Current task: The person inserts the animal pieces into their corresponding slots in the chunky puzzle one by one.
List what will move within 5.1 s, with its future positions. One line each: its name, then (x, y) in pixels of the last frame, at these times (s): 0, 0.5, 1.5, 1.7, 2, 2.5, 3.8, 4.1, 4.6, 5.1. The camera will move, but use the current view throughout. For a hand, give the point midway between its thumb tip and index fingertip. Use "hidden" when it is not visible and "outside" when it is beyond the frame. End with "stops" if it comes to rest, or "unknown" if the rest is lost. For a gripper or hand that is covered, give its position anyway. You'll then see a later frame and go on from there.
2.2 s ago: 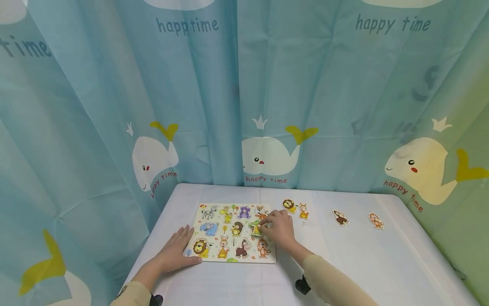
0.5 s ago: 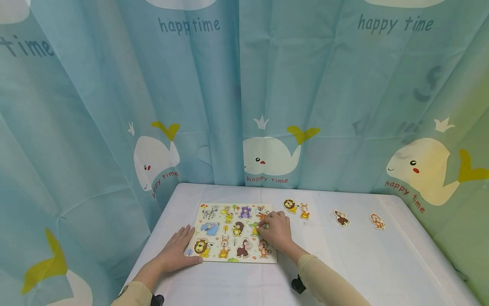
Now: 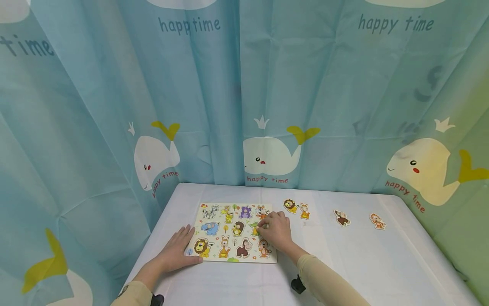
right hand: (257, 230) (257, 230) (260, 231) (264, 230) (268, 226) (281, 217) (294, 207) stops

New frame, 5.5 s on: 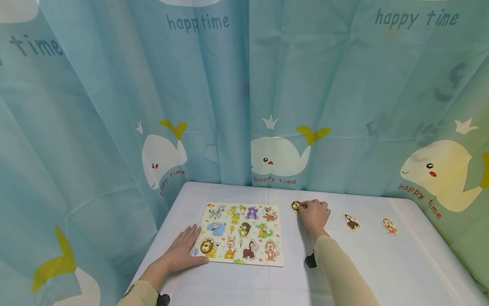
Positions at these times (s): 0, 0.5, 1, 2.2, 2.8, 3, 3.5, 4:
lion puzzle piece: (298, 207) (291, 203) (272, 204) (219, 239) (210, 246) stops
right hand: (302, 208) (293, 204) (273, 206) (219, 239) (210, 246) (210, 247) stops

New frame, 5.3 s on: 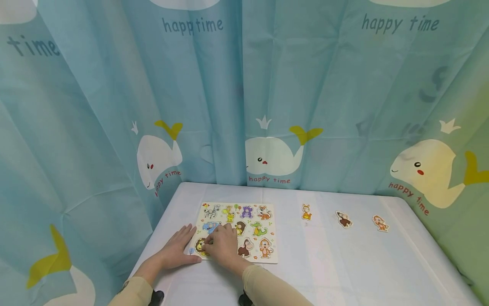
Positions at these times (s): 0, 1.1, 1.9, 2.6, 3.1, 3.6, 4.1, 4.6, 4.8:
right hand: (203, 247) (210, 240) (233, 222) (269, 211) (295, 209) (307, 211) stops

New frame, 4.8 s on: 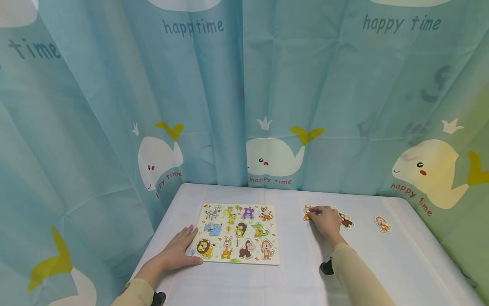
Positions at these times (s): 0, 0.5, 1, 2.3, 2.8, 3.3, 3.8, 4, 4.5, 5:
orange kangaroo puzzle piece: (307, 212) (308, 212) (308, 212) (308, 212) (308, 212) (301, 208) (281, 212) (273, 216) (250, 232) (234, 242)
right hand: (310, 215) (310, 214) (310, 215) (311, 213) (312, 212) (303, 208) (283, 212) (273, 216) (249, 231) (233, 242)

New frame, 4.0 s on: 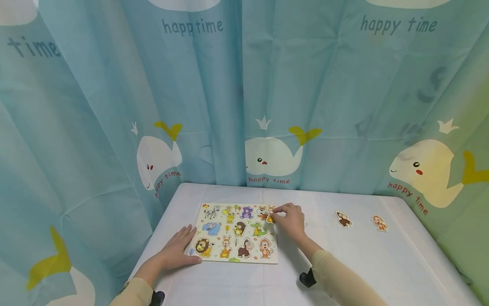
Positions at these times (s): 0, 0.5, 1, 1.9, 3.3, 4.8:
orange kangaroo puzzle piece: (271, 215) (248, 231) (233, 241) (225, 247) stops
right hand: (272, 215) (248, 231) (232, 241) (225, 247) (225, 248) (254, 222)

